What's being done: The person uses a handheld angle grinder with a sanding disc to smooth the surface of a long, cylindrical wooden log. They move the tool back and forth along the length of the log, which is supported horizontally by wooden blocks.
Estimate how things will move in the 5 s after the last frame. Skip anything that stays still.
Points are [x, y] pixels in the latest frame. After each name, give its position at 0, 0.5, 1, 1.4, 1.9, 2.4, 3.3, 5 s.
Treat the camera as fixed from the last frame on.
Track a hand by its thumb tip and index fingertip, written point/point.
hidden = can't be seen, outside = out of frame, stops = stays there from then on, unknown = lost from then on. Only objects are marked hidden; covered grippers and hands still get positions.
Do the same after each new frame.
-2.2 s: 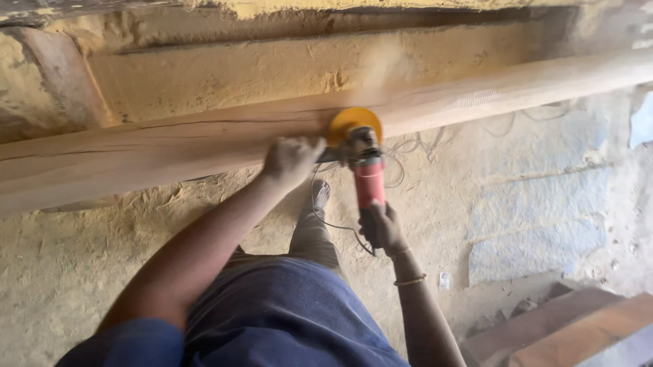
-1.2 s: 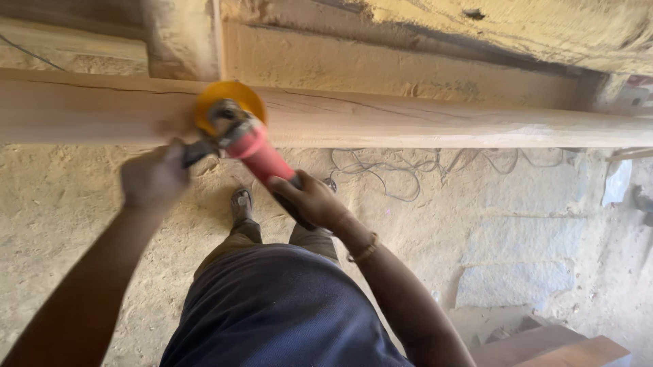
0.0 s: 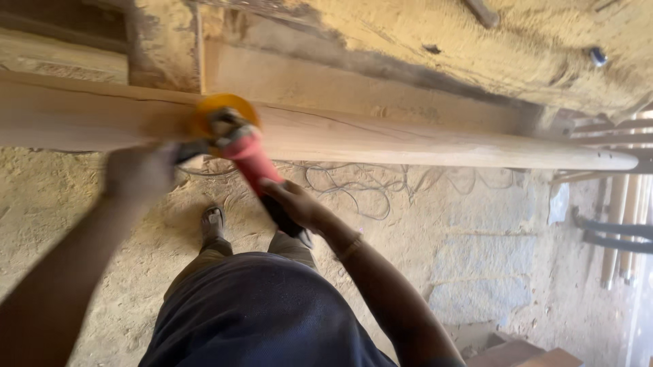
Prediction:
red angle grinder with yellow sanding disc: [243, 150] [206, 112] [422, 186] [300, 182] [138, 156] [332, 202] [203, 139] [142, 68]
left hand: [173, 152]/[171, 152] [139, 130]/[137, 130] [378, 153]/[376, 154] [245, 159]/[252, 144] [84, 191]/[72, 189] [281, 180]/[281, 173] [133, 161]/[126, 160] [74, 97]/[80, 85]
right hand: [267, 181]/[267, 202] [247, 149]/[239, 156] [431, 222]/[404, 229] [319, 216]/[317, 202] [190, 205]/[202, 187] [345, 233]/[336, 226] [247, 177]/[243, 184] [202, 104]/[190, 137]

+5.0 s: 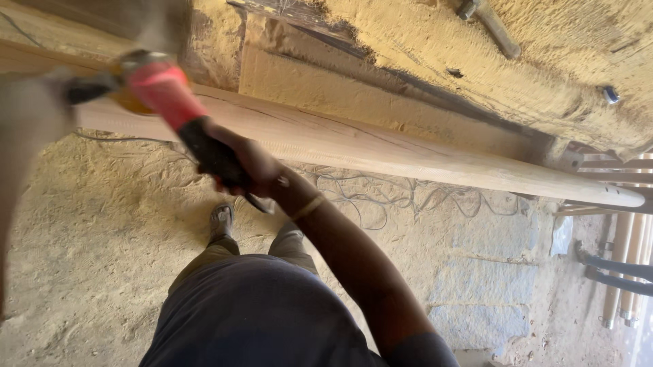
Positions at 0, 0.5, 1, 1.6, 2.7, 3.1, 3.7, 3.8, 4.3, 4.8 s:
red angle grinder with yellow sanding disc: [160, 89] [431, 196] [229, 168] [284, 184] [114, 166] [260, 215] [357, 226] [379, 224] [351, 211] [130, 162]
left hand: [90, 112]/[97, 100] [385, 159]/[383, 155] [168, 173]/[166, 167] [221, 170]/[226, 163] [60, 203]/[51, 205] [204, 206]/[199, 208] [313, 197]/[322, 190] [347, 191]/[346, 191] [316, 180]/[305, 194] [73, 190]/[65, 195]
right hand: [216, 127]/[201, 156] [446, 232]/[413, 240] [279, 207]/[265, 216] [322, 229]/[307, 218] [187, 197]/[185, 179] [272, 250]/[286, 236] [354, 252]/[346, 253] [372, 249]/[359, 254] [344, 238]/[336, 239] [176, 210]/[203, 195]

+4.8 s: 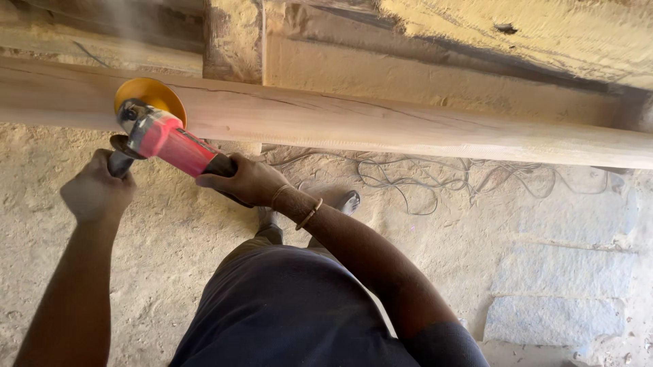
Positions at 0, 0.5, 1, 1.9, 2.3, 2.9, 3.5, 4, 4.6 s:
red angle grinder with yellow sanding disc: [165, 139] [370, 193] [394, 177] [328, 163] [424, 182] [233, 141] [135, 149] [286, 183] [245, 140]
left hand: [123, 167]/[117, 171] [324, 168]/[323, 167] [347, 146]/[343, 150] [271, 145]/[275, 140] [388, 145]/[384, 145] [170, 128]/[174, 120] [93, 162]/[84, 171] [234, 155]/[230, 165] [191, 118]/[191, 113]
right hand: [202, 184]/[231, 170] [376, 226]/[370, 223] [397, 209]/[383, 217] [344, 201]/[342, 197] [426, 216]/[398, 227] [256, 179]/[254, 169] [154, 191]/[184, 180] [290, 223]/[294, 219] [244, 170]/[257, 178]

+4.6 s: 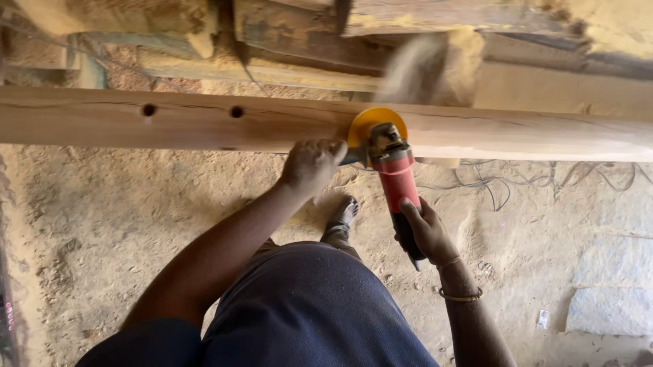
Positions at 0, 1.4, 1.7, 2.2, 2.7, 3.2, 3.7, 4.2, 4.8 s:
red angle grinder with yellow sanding disc: [394, 169] [454, 174] [462, 184] [168, 111] [338, 158] [465, 187] [237, 120] [200, 143] [321, 182]
left hand: [332, 147]/[335, 142] [409, 141]/[409, 133] [419, 140]/[412, 138] [110, 134]/[104, 134] [275, 140]/[283, 125] [428, 146]/[418, 149] [180, 126]/[176, 131] [147, 146]/[141, 152] [258, 159]/[264, 151]
right hand: [405, 200]/[398, 204] [468, 203]/[452, 223] [473, 211]/[450, 230] [192, 153]/[215, 160] [362, 205]/[355, 190] [471, 226]/[439, 230] [265, 161]/[273, 149] [219, 185]/[246, 171] [320, 216]/[327, 210]

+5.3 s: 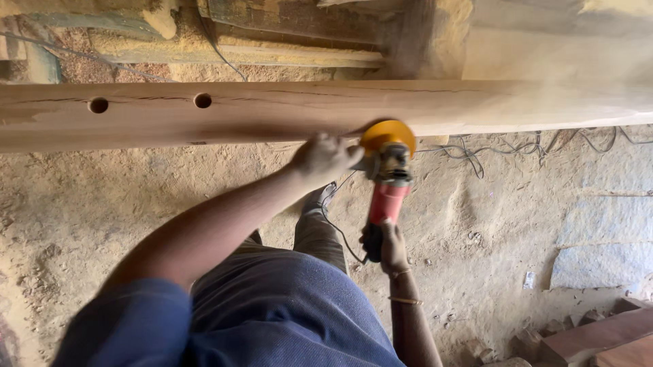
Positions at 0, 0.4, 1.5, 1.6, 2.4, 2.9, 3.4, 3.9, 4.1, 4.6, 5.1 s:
red angle grinder with yellow sanding disc: [391, 187] [364, 171] [341, 141] [378, 146] [124, 105] [241, 162] [422, 178] [207, 122] [122, 103] [381, 137] [409, 106]
left hand: [343, 152]/[347, 145] [313, 142]/[310, 149] [278, 119]/[285, 105] [325, 116]/[322, 113] [64, 133]/[58, 138] [178, 156]/[178, 158] [385, 137]/[379, 139] [138, 131]/[137, 130] [73, 128]/[61, 136] [326, 108]/[326, 104] [354, 80]/[346, 85]
right hand: [388, 217]/[371, 225] [363, 204]/[357, 207] [363, 189]/[358, 178] [396, 195]/[384, 190] [150, 155]/[169, 173] [264, 197]/[280, 186] [421, 209]/[391, 213] [227, 186]/[256, 151] [148, 170]/[182, 130] [374, 186]/[390, 171] [398, 153]/[400, 150]

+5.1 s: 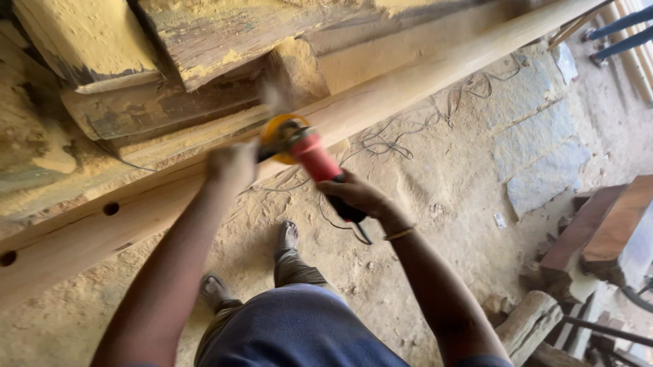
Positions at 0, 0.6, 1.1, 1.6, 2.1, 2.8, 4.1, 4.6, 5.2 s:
red angle grinder with yellow sanding disc: [307, 148] [234, 143] [375, 111] [267, 151] [386, 116] [381, 119] [168, 268] [322, 198] [105, 235]
left hand: [256, 151]/[252, 157] [144, 211]/[121, 197] [201, 276]/[194, 267] [206, 297]/[198, 290] [193, 313]/[179, 304] [186, 289]/[177, 279] [111, 303]/[110, 302] [267, 186]/[263, 194] [55, 291]/[49, 290]
right hand: [318, 188]/[321, 183] [249, 185]/[257, 158] [363, 138]/[370, 127] [279, 194]/[292, 154] [368, 143]/[381, 130] [360, 148]/[372, 139] [213, 288]/[222, 261] [337, 222]/[322, 241] [148, 250]/[159, 249]

